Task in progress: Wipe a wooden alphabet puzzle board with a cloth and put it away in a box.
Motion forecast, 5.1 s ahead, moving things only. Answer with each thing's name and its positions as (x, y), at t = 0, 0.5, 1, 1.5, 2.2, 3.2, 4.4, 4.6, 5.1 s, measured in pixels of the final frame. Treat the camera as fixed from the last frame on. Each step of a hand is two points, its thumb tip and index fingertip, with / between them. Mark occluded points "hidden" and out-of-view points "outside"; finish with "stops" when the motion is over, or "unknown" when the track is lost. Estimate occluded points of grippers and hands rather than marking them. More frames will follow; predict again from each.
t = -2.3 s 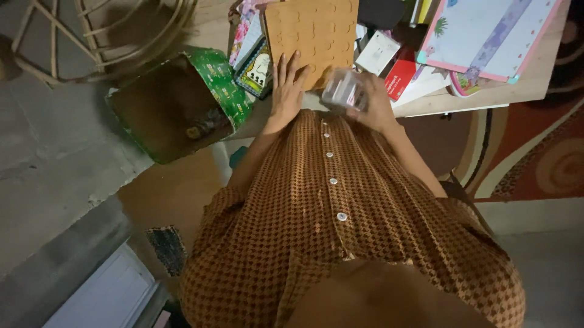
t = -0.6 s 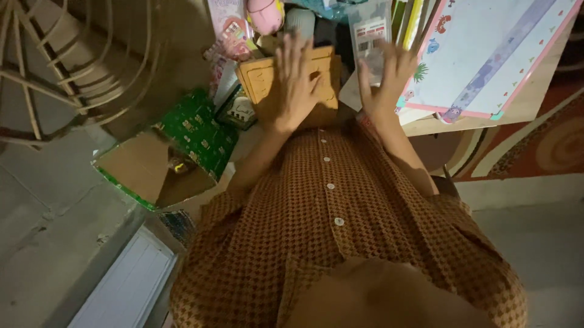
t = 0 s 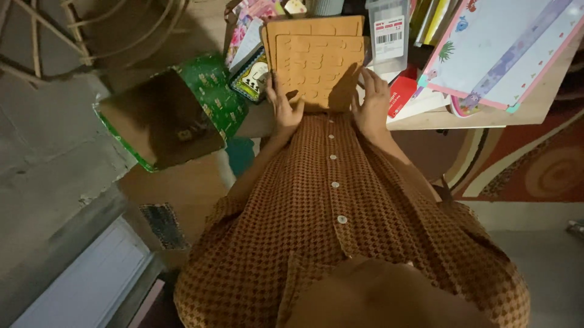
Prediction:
wooden alphabet puzzle board: (319, 73) (325, 78) (315, 81) (262, 72) (225, 77) (235, 61) (241, 80) (240, 88) (201, 107)
grey-green cloth: hidden hidden hidden hidden hidden (334, 43) (237, 98) (250, 69) (193, 123)
left hand: (302, 94)/(277, 71) (298, 99)/(277, 79) (285, 99)/(274, 88) (227, 94)/(217, 81) (197, 94)/(187, 78) (220, 83)/(217, 67) (233, 123)/(239, 120) (236, 129)/(240, 128) (187, 136)/(192, 129)
right hand: (355, 92)/(363, 66) (347, 97)/(364, 72) (348, 90)/(357, 70) (308, 115)/(301, 99) (298, 99)/(301, 95) (345, 79)/(356, 57) (241, 132)/(237, 104) (252, 88)/(259, 49) (192, 158)/(188, 126)

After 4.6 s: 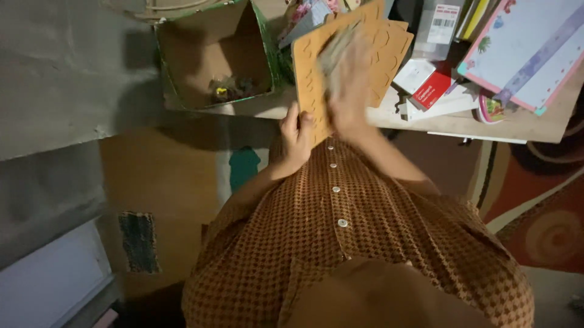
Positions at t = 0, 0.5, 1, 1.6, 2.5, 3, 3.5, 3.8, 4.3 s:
wooden alphabet puzzle board: (336, 66) (302, 77) (295, 92) (319, 98) (310, 80) (305, 65) (313, 74) (297, 51) (297, 72)
grey-green cloth: (339, 56) (276, 96) (311, 87) (297, 85) (287, 84) (281, 88) (372, 97) (310, 114) (319, 89)
left hand: (308, 112)/(308, 113) (263, 110)/(266, 106) (259, 115)/(265, 111) (272, 113)/(280, 106) (264, 101)/(270, 101) (256, 90)/(264, 88) (261, 79)/(244, 48) (279, 99)/(286, 76) (253, 102)/(298, 99)
right hand: (336, 74)/(353, 40) (263, 130)/(273, 96) (298, 106)/(333, 84) (281, 117)/(323, 88) (274, 110)/(292, 81) (278, 114)/(288, 92) (348, 105)/(400, 81) (297, 132)/(336, 105) (311, 108)/(335, 79)

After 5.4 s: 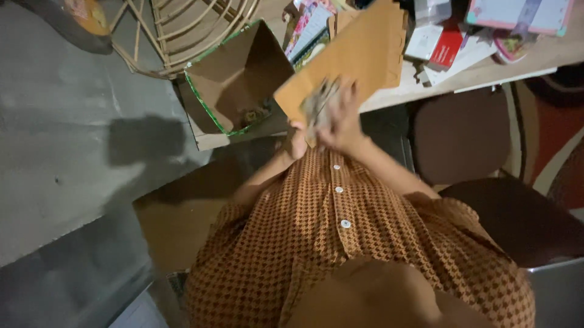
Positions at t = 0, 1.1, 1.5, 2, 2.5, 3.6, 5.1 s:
wooden alphabet puzzle board: (342, 71) (328, 121) (333, 115) (330, 98) (353, 110) (341, 120) (329, 90)
grey-green cloth: (321, 105) (370, 63) (384, 60) (381, 61) (431, 52) (419, 72) (332, 103)
left hand: (296, 125)/(314, 118) (307, 137)/(306, 138) (307, 135)/(306, 131) (302, 122)/(305, 128) (316, 142)/(320, 133) (307, 137)/(309, 133) (287, 116)/(288, 123)
right hand: (320, 123)/(336, 95) (368, 83)/(374, 63) (374, 81)/(388, 58) (365, 81)/(394, 57) (411, 75)/(450, 44) (397, 99)/(438, 73) (329, 107)/(336, 87)

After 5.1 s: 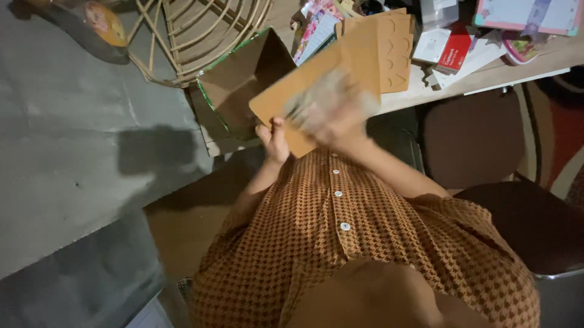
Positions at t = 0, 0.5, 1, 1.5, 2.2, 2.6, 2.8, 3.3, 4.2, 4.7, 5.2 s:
wooden alphabet puzzle board: (321, 89) (315, 94) (264, 72) (253, 55) (258, 57) (290, 70) (297, 55) (216, 95) (195, 76) (186, 73) (186, 73)
grey-green cloth: (324, 102) (352, 73) (341, 55) (318, 56) (312, 68) hidden hidden hidden (305, 56) (305, 56) (318, 56)
left hand: (280, 117)/(282, 124) (282, 120)/(280, 131) (250, 116)/(256, 120) (264, 111)/(265, 106) (272, 110)/(267, 100) (325, 134)/(317, 116) (332, 140)/(327, 123) (215, 118)/(206, 114) (210, 103)/(207, 103) (200, 96)/(198, 94) (254, 109)/(248, 91)
right hand: (322, 107)/(326, 86) (345, 87)/(355, 67) (332, 80)/(342, 44) (321, 81)/(323, 45) (320, 79)/(316, 47) (391, 58)/(372, 16) (371, 53)/(396, 16) (283, 76)/(278, 59) (267, 63)/(262, 55) (264, 54)/(264, 45) (316, 56)/(328, 42)

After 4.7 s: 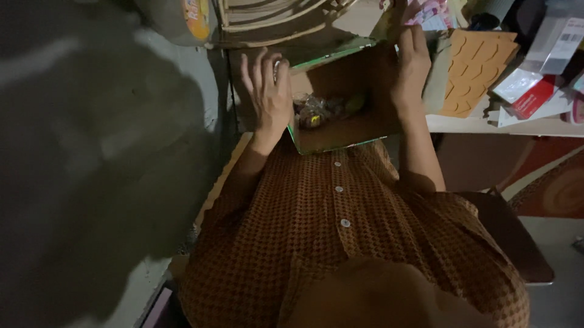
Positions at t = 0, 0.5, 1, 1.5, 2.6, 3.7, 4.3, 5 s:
wooden shapes puzzle board: (474, 73) (474, 73) (474, 73) (476, 69) (462, 81) (555, 83) (540, 63) (568, 95)
grey-green cloth: (438, 73) (435, 64) (463, 67) (439, 100) (458, 92) (517, 100) (497, 91) outside
left hand: (285, 70)/(286, 68) (359, 112)/(365, 92) (397, 102)/(398, 75) (403, 89)/(406, 69) (401, 78)/(398, 74) (446, 98)/(450, 85) (428, 85)/(434, 67) (440, 106)/(444, 100)
right hand: (384, 45)/(391, 36) (428, 61)/(450, 50) (446, 85)/(477, 61) (461, 101)/(462, 91) (455, 104)/(464, 90) (513, 99)/(550, 83) (475, 113)/(503, 74) (539, 96)/outside

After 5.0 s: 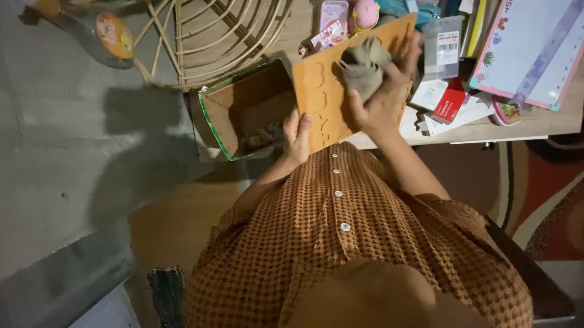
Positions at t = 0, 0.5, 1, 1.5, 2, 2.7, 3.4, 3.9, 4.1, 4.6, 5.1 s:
wooden shapes puzzle board: (351, 84) (345, 98) (350, 71) (347, 60) (357, 97) (334, 95) (348, 81) (329, 83) (357, 93) (362, 114) (338, 119)
grey-green cloth: (365, 68) (381, 46) (327, 71) (316, 90) (318, 82) (406, 75) (356, 69) (381, 68) (323, 110) (315, 101) (332, 110)
left hand: (307, 117)/(314, 114) (306, 124)/(311, 110) (304, 109)/(306, 114) (299, 99)/(302, 96) (303, 118)/(308, 99) (287, 104)/(289, 90) (304, 118)/(331, 101) (284, 123)/(314, 105) (301, 126)/(319, 119) (316, 128)/(314, 128) (304, 137)/(306, 136)
right hand: (350, 92)/(383, 55) (365, 76)/(409, 40) (324, 95)/(353, 53) (311, 115)/(337, 76) (309, 109)/(332, 63) (389, 85)/(399, 58) (350, 95)/(387, 42) (361, 84)/(405, 50) (324, 118)/(358, 92) (323, 126)/(332, 91) (350, 104)/(351, 94)

